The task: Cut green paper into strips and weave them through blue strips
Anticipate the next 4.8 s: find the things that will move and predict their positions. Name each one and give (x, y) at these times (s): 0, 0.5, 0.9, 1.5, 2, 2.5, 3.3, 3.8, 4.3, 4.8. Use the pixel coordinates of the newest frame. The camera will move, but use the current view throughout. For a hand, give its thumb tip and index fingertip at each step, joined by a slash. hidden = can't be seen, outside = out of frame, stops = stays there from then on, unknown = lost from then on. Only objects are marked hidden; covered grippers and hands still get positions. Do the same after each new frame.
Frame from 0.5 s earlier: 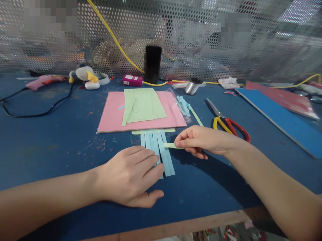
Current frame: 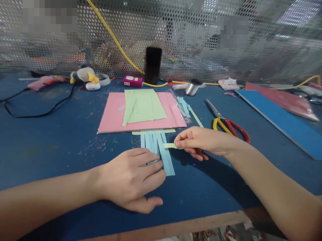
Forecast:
light green paper strip: (172, 145) (169, 148) (166, 148) (166, 149) (167, 149) (168, 149) (169, 150) (171, 151) (169, 150) (167, 150)
left hand: (163, 198)/(165, 178) (162, 194)/(164, 177) (160, 184)/(153, 178) (154, 172)/(139, 178) (153, 178)/(146, 181) (159, 178)/(148, 175) (153, 174)/(149, 174) (152, 167)/(150, 165) (137, 154)/(141, 154) (135, 157)/(143, 156)
right hand: (174, 147)/(178, 150) (173, 149)/(178, 154) (170, 149)/(173, 150) (169, 149)/(180, 152) (171, 148)/(182, 153) (172, 148)/(183, 154) (174, 150)/(185, 154) (176, 149)/(185, 153) (174, 150)/(184, 154) (170, 151)/(181, 153)

